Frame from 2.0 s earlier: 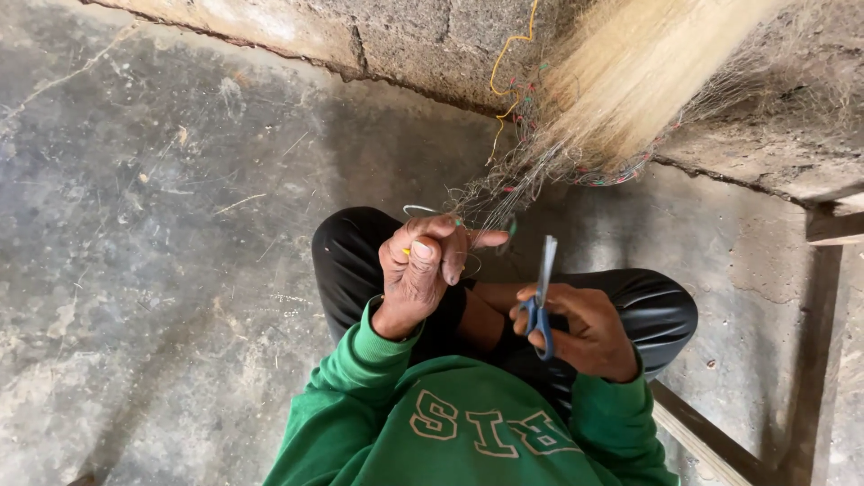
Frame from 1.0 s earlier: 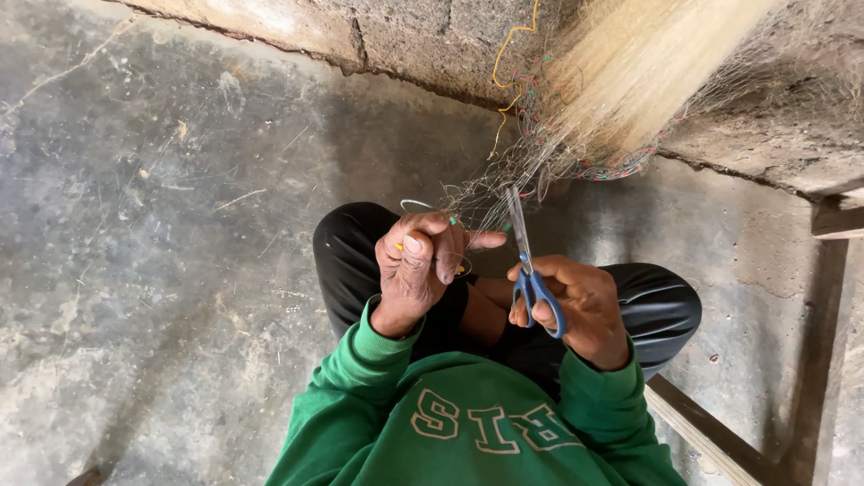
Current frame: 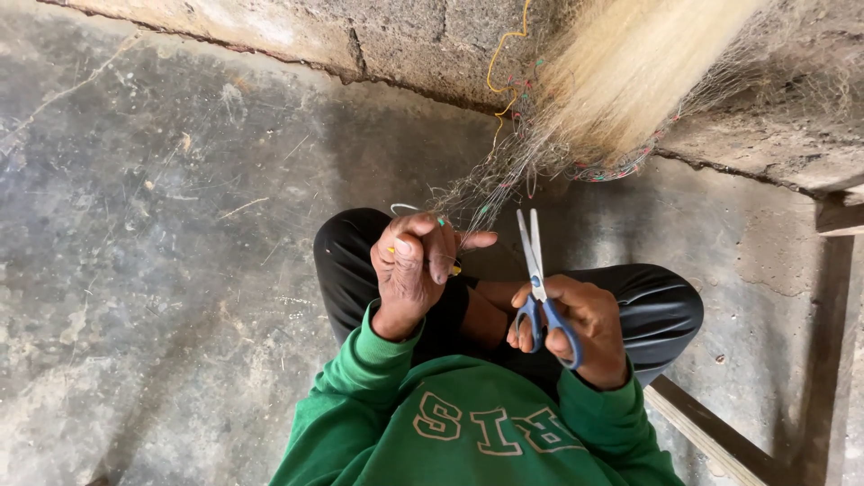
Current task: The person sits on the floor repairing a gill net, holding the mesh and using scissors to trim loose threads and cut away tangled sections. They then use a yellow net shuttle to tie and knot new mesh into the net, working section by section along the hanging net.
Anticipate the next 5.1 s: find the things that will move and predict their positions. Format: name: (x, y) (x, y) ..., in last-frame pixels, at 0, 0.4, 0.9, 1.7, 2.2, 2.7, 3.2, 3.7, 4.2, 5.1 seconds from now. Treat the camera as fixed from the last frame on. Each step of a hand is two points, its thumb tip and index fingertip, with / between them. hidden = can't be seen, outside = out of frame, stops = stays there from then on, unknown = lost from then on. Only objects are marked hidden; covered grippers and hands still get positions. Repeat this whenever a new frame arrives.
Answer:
blue-handled scissors: (537, 286) (524, 268) (526, 268) (479, 254) (490, 245) stops
yellow net shuttle: (393, 250) (405, 272) (398, 261) (434, 261) (464, 261) (480, 252) (480, 256) (481, 268) stops
pale gill net: (607, 92) (609, 95) (614, 95) (634, 88) (647, 103) (648, 110) (649, 108) (658, 84) (656, 87) (673, 78)
left hand: (401, 242)/(430, 223) (419, 268)/(448, 245) (405, 250)/(435, 231) (375, 186)/(402, 171) (417, 196)/(447, 182) (425, 203)/(455, 184) (423, 210)/(453, 193) (420, 227)/(451, 215) (421, 223)/(452, 220) (431, 232)/(464, 218)
right hand: (543, 345)/(512, 301) (522, 314)/(507, 277) (522, 314)/(512, 278) (483, 261)/(482, 254) (557, 221)/(530, 203) (611, 239)/(602, 233) (616, 238)/(613, 229) (602, 229)/(602, 224) (598, 230)/(599, 226) (607, 231)/(602, 231)

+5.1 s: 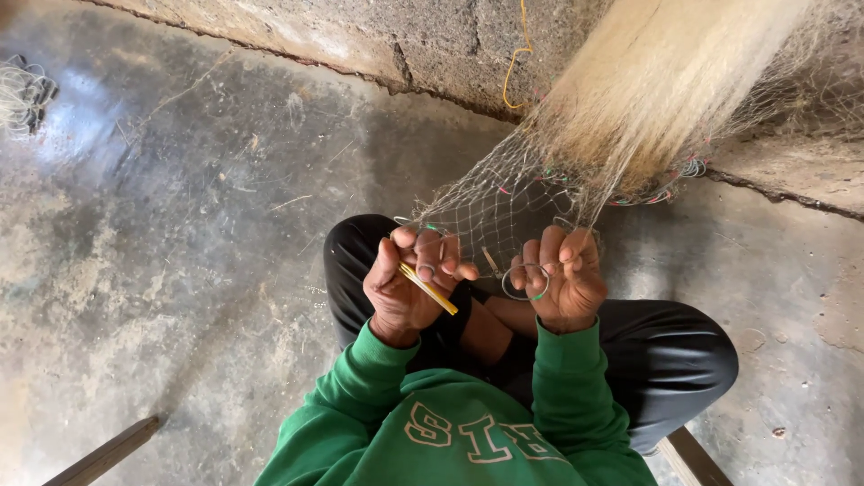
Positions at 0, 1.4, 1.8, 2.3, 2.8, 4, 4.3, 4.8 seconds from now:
yellow net shuttle: (428, 289) (431, 275) (431, 273) (432, 277) (428, 265) (429, 274) (454, 286) (682, 439)
pale gill net: (640, 105) (629, 111) (630, 106) (638, 106) (603, 132) (616, 120) (626, 119) (623, 112)
left hand: (384, 244)/(405, 234) (395, 239)/(406, 213) (397, 239)/(408, 214) (396, 239)/(407, 215) (390, 224)/(403, 196) (408, 259)/(412, 224) (408, 279)/(406, 216) (421, 245)/(409, 191)
right hand: (574, 262)/(569, 262) (557, 246)/(548, 243) (553, 247)/(546, 242) (553, 246)/(546, 242) (562, 256)/(553, 252) (452, 284)/(438, 271) (476, 292)/(467, 285) (687, 428)/(670, 429)

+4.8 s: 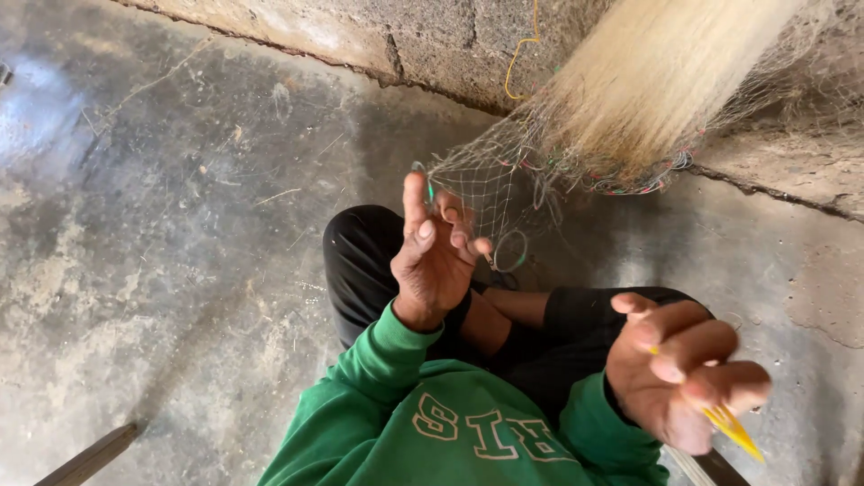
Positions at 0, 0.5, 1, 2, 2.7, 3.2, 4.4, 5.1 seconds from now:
yellow net shuttle: (705, 402) (620, 306) (557, 229) (542, 232) (509, 245) (668, 469) (566, 233) (623, 218)
pale gill net: (635, 94) (627, 104) (614, 105) (603, 108) (612, 109) (617, 106) (605, 98) (612, 106)
left hand: (431, 229)/(418, 175) (469, 235)/(450, 163) (467, 247)/(461, 168) (472, 261)/(457, 182) (501, 253)/(504, 239) (510, 222)/(482, 234) (503, 293)/(460, 253) (500, 297)/(460, 243)
right hand: (709, 392)/(692, 394) (623, 312)/(614, 295) (570, 228)/(554, 221) (550, 236)/(541, 226) (501, 247)/(511, 227) outside (565, 227)/(544, 197) (596, 211)/(585, 210)

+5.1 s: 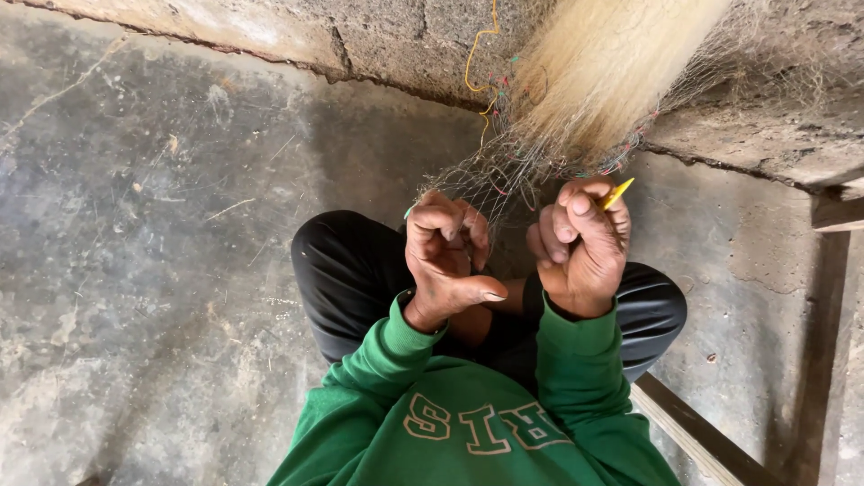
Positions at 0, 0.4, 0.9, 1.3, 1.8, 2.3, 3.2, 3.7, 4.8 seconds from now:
yellow net shuttle: (607, 203) (596, 183) (600, 188) (591, 199) (634, 341) (517, 213) (524, 208) (616, 294) (599, 313)
pale gill net: (591, 92) (591, 78) (588, 70) (589, 70) (584, 65) (593, 62) (590, 65) (585, 66) (576, 84)
left hand: (499, 295)/(448, 243) (507, 307)/(449, 221) (503, 312)/(421, 190) (483, 296)/(423, 184) (458, 245)/(416, 175) (508, 262)/(444, 181) (479, 205)/(500, 173) (500, 207)/(490, 167) (489, 205)/(452, 161)
right hand: (581, 198)/(569, 197) (561, 181)/(546, 161) (569, 184)/(562, 179) (590, 190)/(566, 161) (636, 346)/(593, 345) (517, 210)/(518, 201) (504, 206)/(528, 203) (621, 276)/(614, 296) (564, 294)/(554, 281)

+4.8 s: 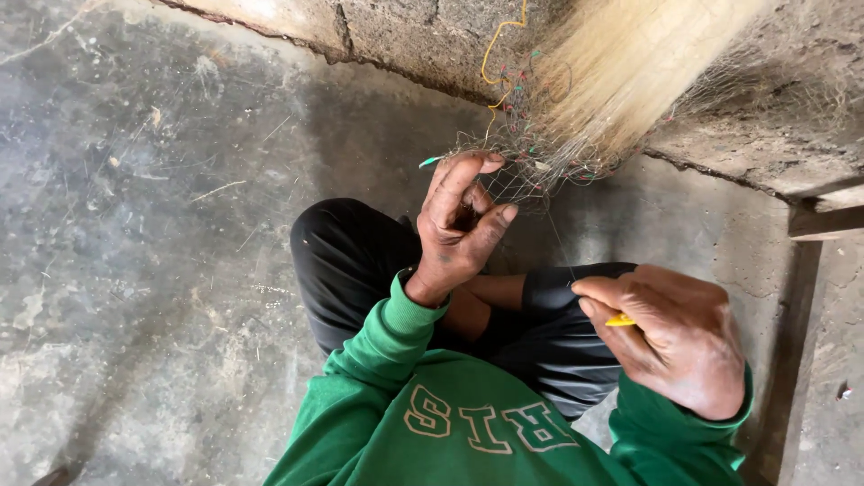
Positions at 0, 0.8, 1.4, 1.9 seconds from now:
yellow net shuttle: (624, 321) (544, 355) (544, 218) (542, 215)
pale gill net: (614, 86) (616, 76) (608, 75) (603, 68)
left hand: (510, 205)/(478, 158) (527, 247)/(502, 163) (478, 228)/(504, 164) (476, 227)/(504, 166)
right hand: (587, 301)/(578, 287) (533, 382)/(498, 311) (532, 203)/(532, 203) (526, 204)/(531, 203)

